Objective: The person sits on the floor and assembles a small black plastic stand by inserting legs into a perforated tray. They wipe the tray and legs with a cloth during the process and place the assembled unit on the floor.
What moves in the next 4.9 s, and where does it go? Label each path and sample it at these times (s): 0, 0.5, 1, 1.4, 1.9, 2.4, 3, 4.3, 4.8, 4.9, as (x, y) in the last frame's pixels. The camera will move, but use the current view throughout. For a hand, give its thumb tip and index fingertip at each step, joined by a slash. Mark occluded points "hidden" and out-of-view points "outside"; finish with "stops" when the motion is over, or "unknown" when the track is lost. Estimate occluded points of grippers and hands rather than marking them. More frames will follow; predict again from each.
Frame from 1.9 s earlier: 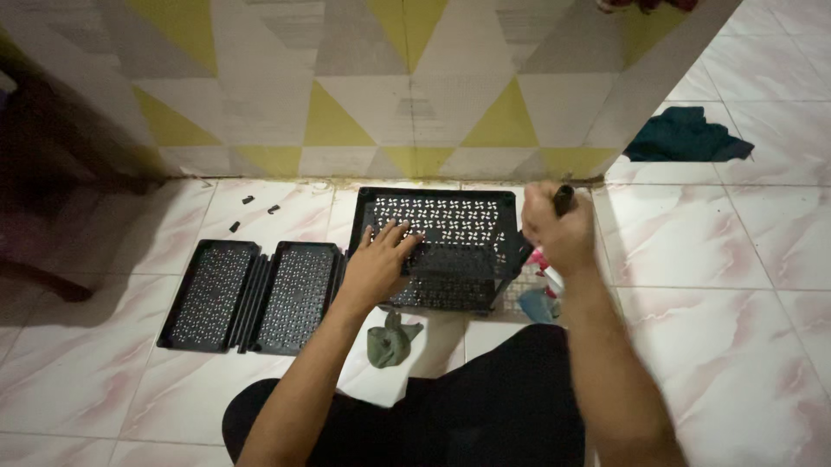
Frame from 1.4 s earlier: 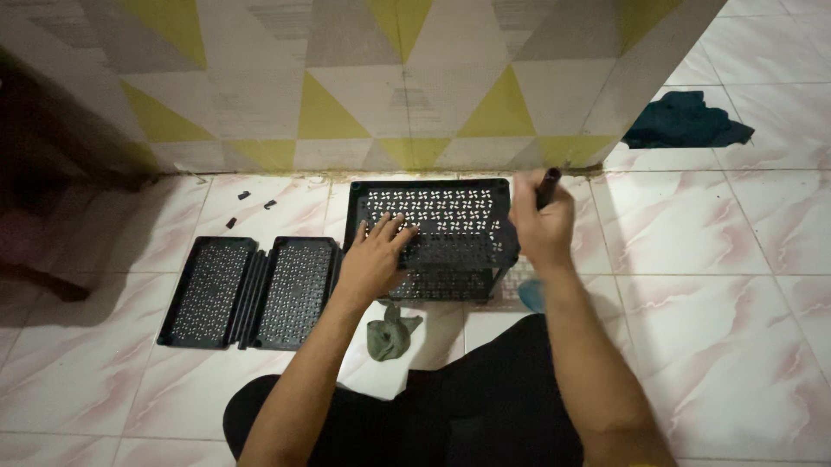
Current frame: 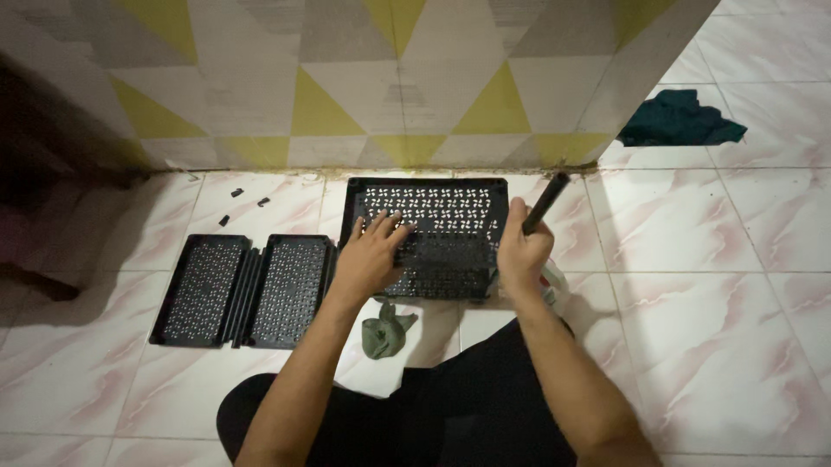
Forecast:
black two-tier plastic stand: (426, 235) (425, 234) (426, 235) (426, 236) (432, 238) (425, 211) (419, 160) (417, 167) stops
black plastic leg tube: (530, 224) (537, 220) (526, 229) (520, 225) (519, 232) (508, 234) (484, 254) (366, 267) (400, 275) (411, 283)
olive green cloth: (384, 332) (384, 332) (384, 332) (384, 332) (384, 332) (384, 332) (384, 332) (389, 328) (368, 318) (390, 297)
left hand: (400, 271)/(410, 225) (402, 272)/(409, 224) (401, 273)/(410, 225) (401, 274)/(409, 226) (400, 275)/(413, 228) (406, 242)/(410, 198) (405, 180)/(404, 139) (365, 319)/(373, 318) (390, 329)/(400, 335) (400, 340)/(404, 344)
right hand: (521, 199)/(514, 230) (537, 173)/(525, 199) (518, 211)/(508, 238) (485, 230)/(503, 255) (496, 254)/(526, 259) (475, 247)/(487, 274) (470, 265)/(470, 276) (397, 332)/(396, 326) (398, 315)/(391, 309) (417, 292)/(415, 288)

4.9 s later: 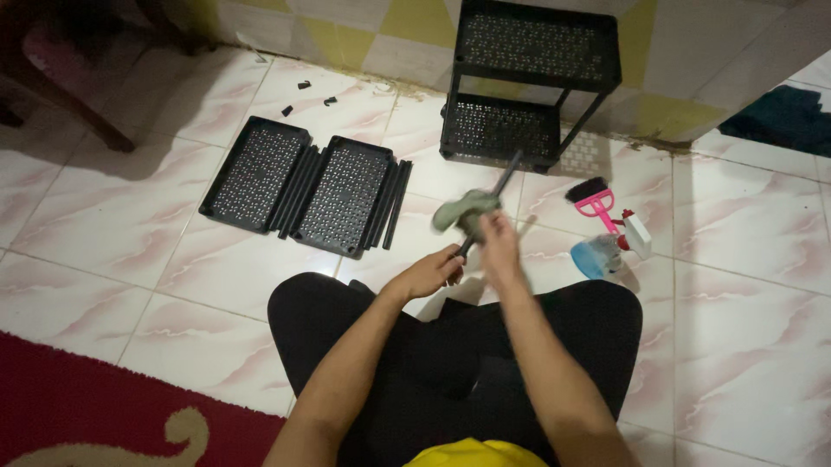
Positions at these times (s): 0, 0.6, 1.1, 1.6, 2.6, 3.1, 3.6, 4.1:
black plastic leg tube: (487, 208) (497, 220) (467, 230) (476, 234) (482, 219) stops
olive green cloth: (467, 213) (462, 236) (539, 177) (524, 221) (443, 262) (451, 260) (454, 258) (463, 238)
left hand: (462, 259)/(463, 266) (461, 263)/(455, 272) (432, 241)/(432, 237) (443, 243)/(443, 250) (455, 270)/(463, 258) (448, 277)/(465, 272) (462, 277)/(467, 274) (465, 266)/(463, 263)
right hand: (486, 221)/(483, 217) (475, 240)/(471, 227) (553, 193)/(556, 171) (526, 249)/(519, 225) (459, 250)/(457, 241) (459, 257)/(462, 248) (466, 246)/(466, 236) (474, 231)/(472, 227)

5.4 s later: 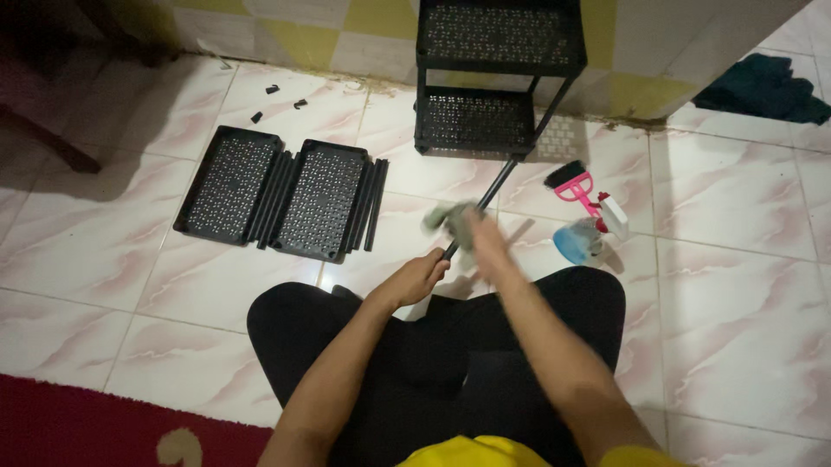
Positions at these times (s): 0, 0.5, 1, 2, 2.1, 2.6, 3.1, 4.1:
black plastic leg tube: (475, 215) (476, 223) (461, 222) (460, 221) (456, 227) (450, 209) (458, 218) (467, 219)
olive green cloth: (454, 222) (459, 218) (426, 231) (428, 231) (492, 210) (430, 221) (538, 178) (490, 221)
left hand: (444, 266)/(441, 267) (442, 269)/(436, 269) (427, 253)/(423, 253) (426, 247)/(427, 244) (426, 249)/(427, 249) (419, 242)/(420, 248) (430, 250)/(430, 256) (433, 251)/(433, 257)
right hand: (471, 209)/(457, 214) (477, 207)/(458, 213) (436, 235)/(424, 233) (441, 258)/(440, 248) (487, 216)/(479, 200) (440, 245)/(441, 239) (513, 181)/(516, 181) (503, 225)/(501, 222)

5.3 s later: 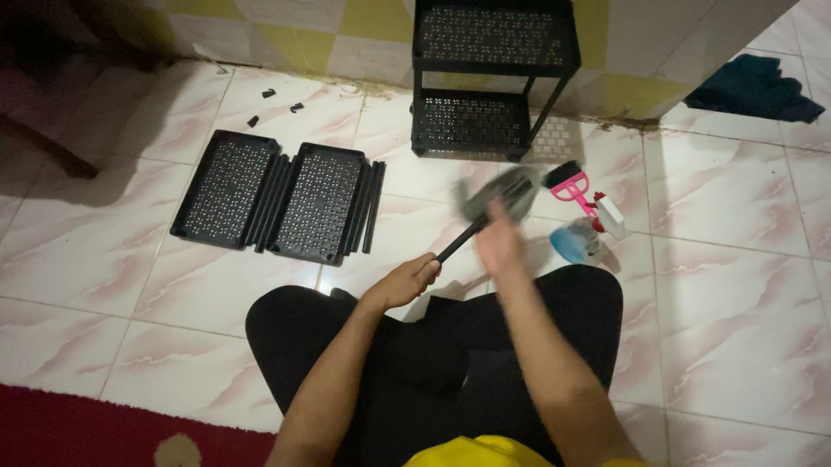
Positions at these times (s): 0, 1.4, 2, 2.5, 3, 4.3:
black plastic leg tube: (470, 232) (465, 218) (455, 216) (443, 261) (453, 227) (464, 239)
olive green cloth: (499, 196) (427, 242) (423, 248) (470, 271) (436, 253) (486, 210)
left hand: (437, 263)/(433, 278) (434, 262)/(437, 268) (433, 276)/(436, 278) (418, 244)/(403, 259) (426, 263)/(426, 245) (437, 264)/(434, 267)
right hand: (480, 243)/(502, 242) (450, 239)/(449, 229) (443, 232)/(445, 219) (473, 268)/(476, 263) (455, 249)/(446, 240) (496, 204)/(481, 205)

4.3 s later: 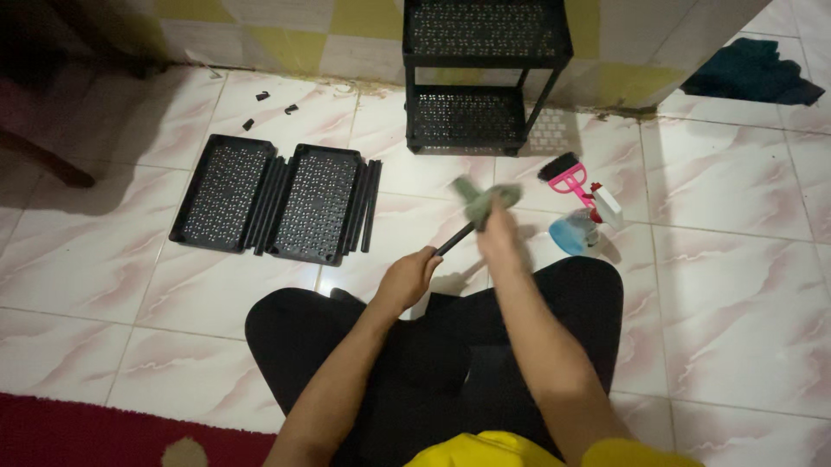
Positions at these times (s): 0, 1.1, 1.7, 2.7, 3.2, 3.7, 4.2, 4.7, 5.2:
black plastic leg tube: (464, 232) (441, 234) (438, 227) (470, 217) (462, 213) (463, 228) (471, 230) (446, 226) (445, 230)
olive green cloth: (486, 202) (480, 180) (507, 211) (522, 181) (522, 179) (459, 224) (511, 185) (547, 155) (499, 201)
left hand: (437, 258)/(434, 262) (401, 230)/(399, 248) (394, 229)/(394, 250) (418, 244)/(425, 258) (414, 236)/(415, 245) (432, 253)/(431, 267) (437, 255)/(431, 276) (422, 245)/(415, 256) (407, 237)/(405, 255)
right hand: (495, 196)/(480, 198) (480, 194)/(473, 188) (514, 226)/(521, 203) (515, 185)/(518, 178) (520, 180)/(519, 176) (475, 218)/(463, 220) (509, 191)/(490, 187) (536, 165)/(532, 155) (501, 229)/(503, 198)

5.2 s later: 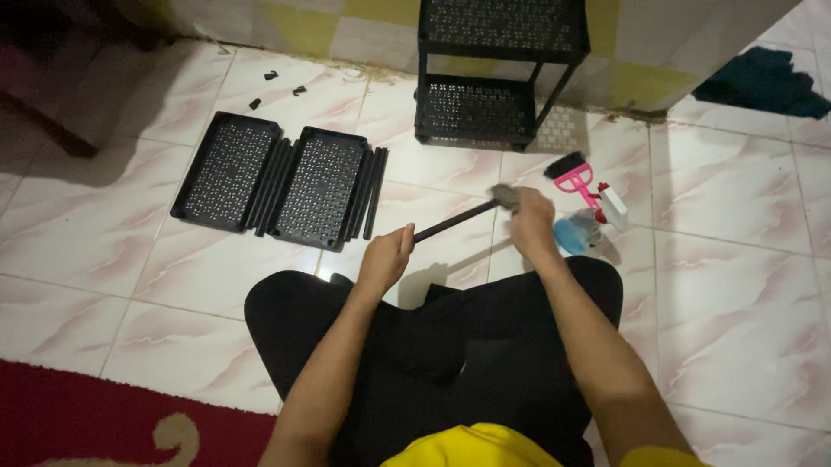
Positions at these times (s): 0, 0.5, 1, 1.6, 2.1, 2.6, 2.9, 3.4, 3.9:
black plastic leg tube: (449, 223) (463, 229) (429, 228) (400, 193) (457, 233) (460, 220) (458, 241) (438, 224) (447, 241)
olive green cloth: (505, 197) (502, 177) (443, 240) (520, 209) (495, 191) (468, 205) (489, 182) (442, 196) (507, 179)
left hand: (411, 228)/(408, 246) (439, 254)/(437, 267) (409, 236)/(403, 226) (395, 223)/(390, 226) (440, 255)/(436, 254) (438, 255)/(430, 250) (442, 271)/(440, 279) (429, 266)/(421, 265) (414, 260)/(404, 261)
right hand: (506, 225)/(509, 194) (498, 178)/(489, 172) (439, 250)/(442, 234) (521, 222)/(522, 212) (502, 186)/(486, 186) (455, 211)/(454, 203) (493, 182)/(480, 186) (439, 204)/(433, 206) (508, 181)/(495, 184)

